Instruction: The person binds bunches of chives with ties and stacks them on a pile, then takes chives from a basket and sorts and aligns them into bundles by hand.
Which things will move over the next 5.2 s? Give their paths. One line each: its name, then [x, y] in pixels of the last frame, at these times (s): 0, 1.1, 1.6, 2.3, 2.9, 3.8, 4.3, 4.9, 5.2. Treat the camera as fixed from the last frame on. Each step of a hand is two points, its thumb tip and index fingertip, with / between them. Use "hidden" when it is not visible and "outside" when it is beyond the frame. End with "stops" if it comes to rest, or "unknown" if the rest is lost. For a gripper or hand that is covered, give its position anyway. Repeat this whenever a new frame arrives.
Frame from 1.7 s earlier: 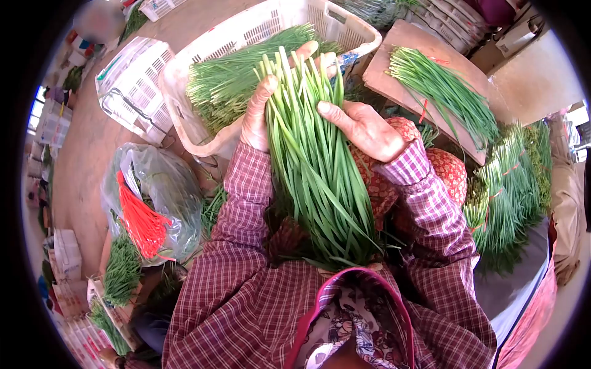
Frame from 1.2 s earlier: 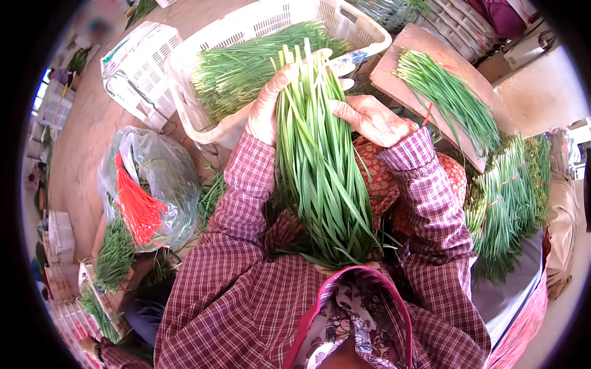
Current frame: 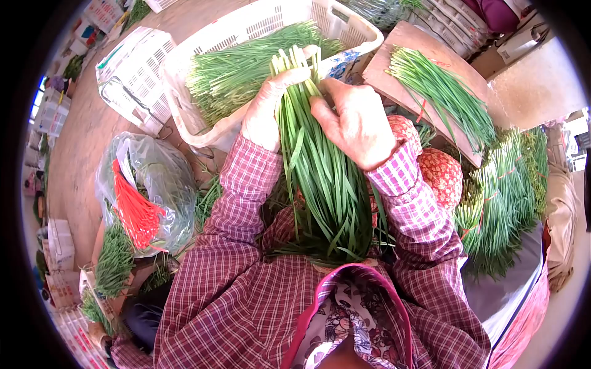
bunch of green chives: [321, 161] [332, 162] [338, 169] [341, 170] [347, 161] [349, 171] [353, 183] [230, 53] [245, 56]
left hand: [303, 72]/[312, 53] [319, 90]/[339, 78] [312, 86]/[330, 82] [300, 54]/[339, 57] [320, 81]/[357, 83] [347, 103]/[368, 94] [350, 124]/[363, 118] outside outside
right hand: [311, 104]/[326, 103] [326, 40]/[320, 27] [305, 90]/[299, 73] [314, 106]/[321, 87] [324, 64]/[326, 55] [344, 39]/[334, 30] [312, 113]/[301, 87] [339, 120]/[325, 115] [299, 33]/outside

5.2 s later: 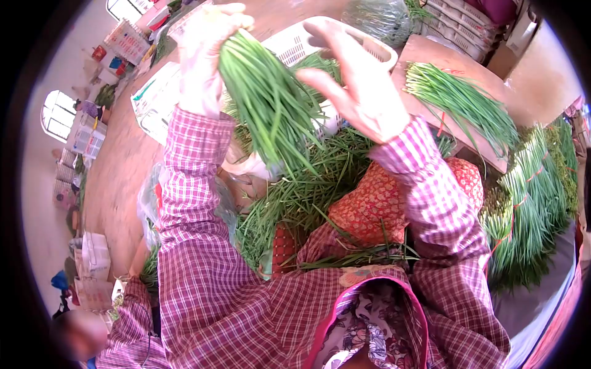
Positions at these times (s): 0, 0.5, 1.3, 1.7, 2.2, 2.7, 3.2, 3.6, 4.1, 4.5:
bunch of green chives: [266, 97] [289, 104] [370, 176] [368, 169] [365, 157] [361, 155] [369, 150] [377, 157] [373, 166] [374, 165]
left hand: [237, 20]/[234, 11] [320, 44]/[319, 31] [427, 245]/[423, 243] [429, 251]/[433, 249] [427, 253]/[429, 250] [435, 252]/[435, 250] [434, 253]/[431, 251] [427, 248]/[423, 245] [418, 242]/[414, 239] [420, 239]/[415, 238]
right hand: [302, 76]/[316, 28] [366, 156]/[363, 126] [381, 175]/[383, 165] [395, 200]/[401, 190] [362, 217]/[351, 217] [350, 193]/[355, 183] [354, 202]/[357, 196] [317, 237]/[318, 241] [398, 132]/[395, 122] [400, 141]/[403, 134]

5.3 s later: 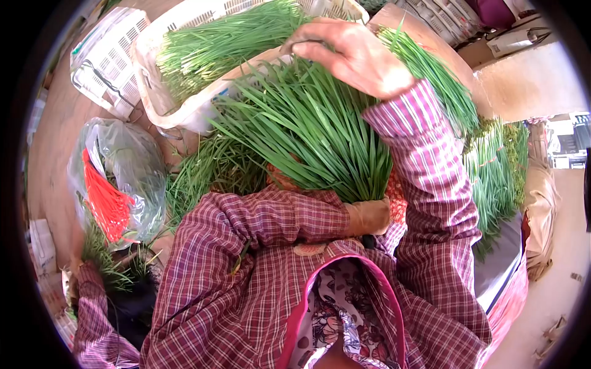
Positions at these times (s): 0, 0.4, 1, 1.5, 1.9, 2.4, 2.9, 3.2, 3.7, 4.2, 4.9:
bunch of green chives: [319, 127] [315, 129] [314, 132] [310, 142] [310, 142] [311, 143] [311, 142] [312, 136] [242, 85] [185, 50] [196, 49]
left hand: [374, 220]/[372, 213] [382, 222]/[373, 224] [379, 224]/[370, 227] [382, 224]/[373, 228] [385, 221]/[376, 226] [387, 216]/[377, 223] [380, 222]/[373, 226] [375, 218]/[370, 217] unknown
right hand: [300, 46]/[292, 38] [301, 78]/[308, 69] [251, 72]/[258, 66] [273, 97]/[253, 86] [280, 95]/[269, 103] [280, 105]/[270, 105] [282, 104]/[281, 104] [258, 61]/[257, 59] [270, 51]/outside [352, 65]/[348, 59] [292, 64]/[295, 55]

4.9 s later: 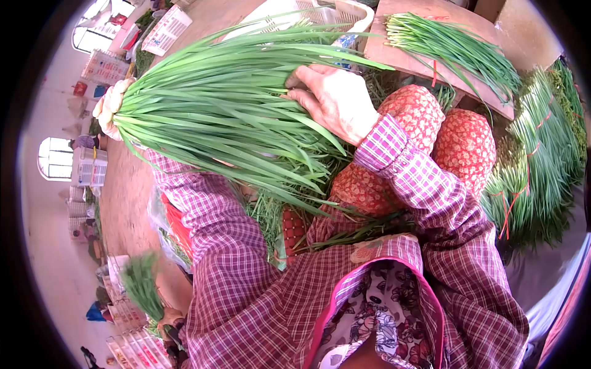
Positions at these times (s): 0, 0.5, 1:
left hand: [101, 115]/[95, 116] [105, 115]/[99, 114] [125, 105]/[129, 112]
right hand: [296, 94]/[297, 85] [282, 92]/[282, 82] [359, 58]/[351, 74]

